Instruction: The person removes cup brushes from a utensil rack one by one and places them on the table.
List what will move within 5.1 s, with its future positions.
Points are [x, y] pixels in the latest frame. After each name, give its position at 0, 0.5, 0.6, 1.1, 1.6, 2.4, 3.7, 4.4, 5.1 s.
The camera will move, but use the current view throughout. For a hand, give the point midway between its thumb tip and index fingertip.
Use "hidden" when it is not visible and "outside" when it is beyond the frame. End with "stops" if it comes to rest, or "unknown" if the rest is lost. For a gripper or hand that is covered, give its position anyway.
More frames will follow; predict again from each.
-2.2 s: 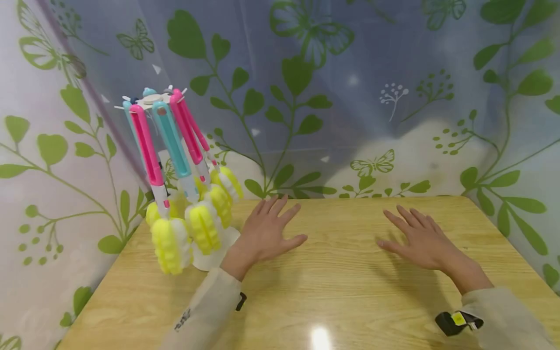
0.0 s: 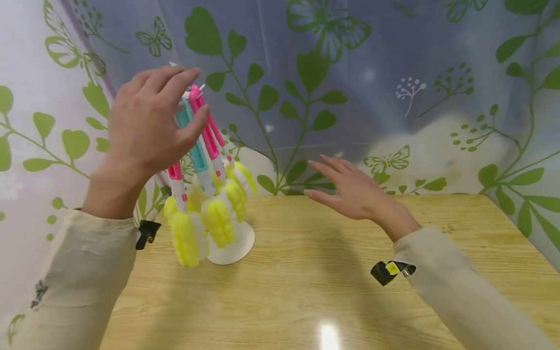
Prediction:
pink-handled yellow sponge brush: [217, 163] [217, 163] [217, 163] [217, 163] [215, 160] [219, 156] [281, 227] [280, 251] [282, 254]
left hand: [207, 96] [189, 108] [189, 108] [188, 101] [188, 103] [183, 105] [187, 106] [193, 103] [195, 105]

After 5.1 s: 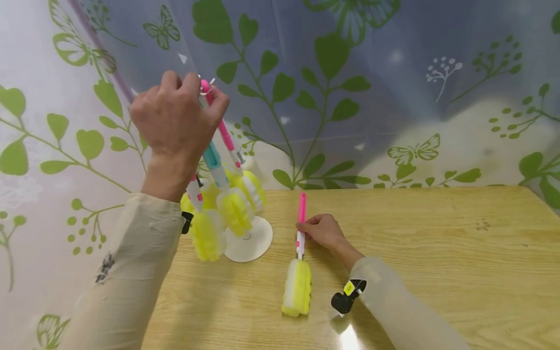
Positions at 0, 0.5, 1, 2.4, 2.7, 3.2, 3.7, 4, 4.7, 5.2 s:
pink-handled yellow sponge brush: [234, 154] [234, 154] [234, 154] [234, 154] [234, 154] [234, 154] [222, 163] [223, 164] [257, 146] [312, 161]
left hand: [205, 101] [203, 104] [195, 107] [188, 103] [191, 102] [193, 99] [193, 101] stops
right hand: [300, 225] [301, 226] [302, 227] [298, 234] [300, 231] [284, 191] [228, 151] [227, 153] [263, 139] [311, 151]

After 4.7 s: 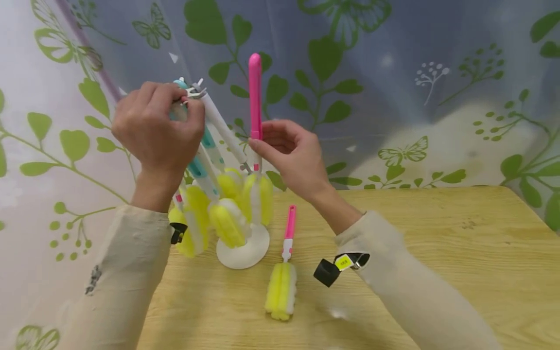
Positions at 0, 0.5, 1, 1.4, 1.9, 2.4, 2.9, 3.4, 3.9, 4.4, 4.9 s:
pink-handled yellow sponge brush: [256, 148] [307, 163] [323, 216] [320, 248] [313, 259] stops
right hand: [257, 140] [305, 153] [321, 190] [318, 219] [308, 229] [306, 232] [306, 232] [308, 234] stops

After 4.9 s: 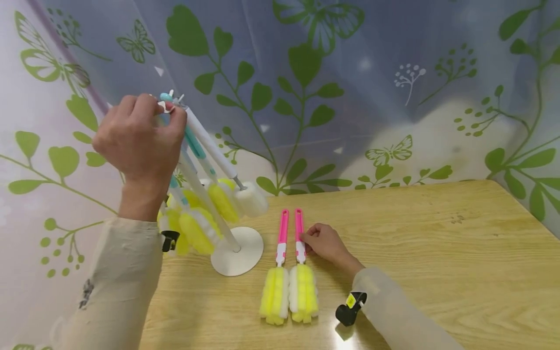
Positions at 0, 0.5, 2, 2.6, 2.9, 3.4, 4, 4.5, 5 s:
white-handled white sponge brush: [221, 160] [221, 160] [221, 160] [221, 160] [221, 160] [211, 177] [211, 176] [257, 171] [316, 190]
left hand: [165, 116] [164, 113] [159, 114] [165, 113] [163, 112] [165, 111] [160, 114] [167, 110] [177, 110]
right hand: [302, 233] [303, 233] [287, 182] [274, 180] [254, 176] [212, 170] [214, 171] [260, 167] [314, 177]

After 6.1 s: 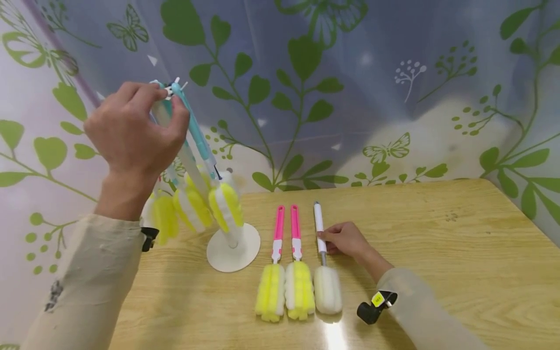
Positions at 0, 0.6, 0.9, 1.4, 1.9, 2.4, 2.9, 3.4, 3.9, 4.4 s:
teal-handled yellow sponge brush: [209, 163] [209, 163] [209, 163] [209, 163] [209, 163] [209, 163] [209, 163] [209, 163] [186, 155] [182, 156]
right hand: [318, 233] [316, 236] [318, 232] [321, 232] [326, 224] [316, 208] [292, 194] [232, 165] [206, 156] [202, 158]

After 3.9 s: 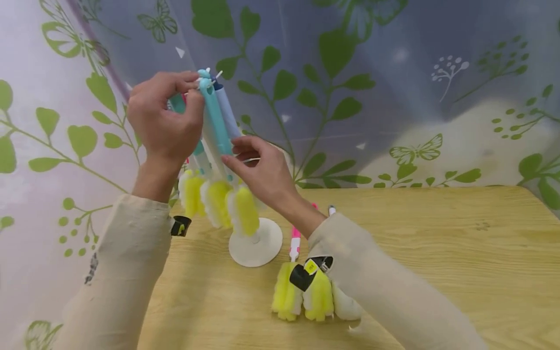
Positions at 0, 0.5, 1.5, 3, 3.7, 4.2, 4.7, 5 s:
teal-handled yellow sponge brush: [227, 158] [226, 159] [308, 162] [369, 260] stops
white rotating utensil rack with hanging brushes: [223, 178] [221, 178] [228, 179] [230, 178] stops
left hand: [198, 92] [197, 93] [196, 95] [193, 93] [192, 93] [204, 91] [212, 90] [208, 93]
right hand: [230, 153] [226, 155] [304, 153] [359, 234] [363, 232] [359, 234] [366, 228] [365, 214]

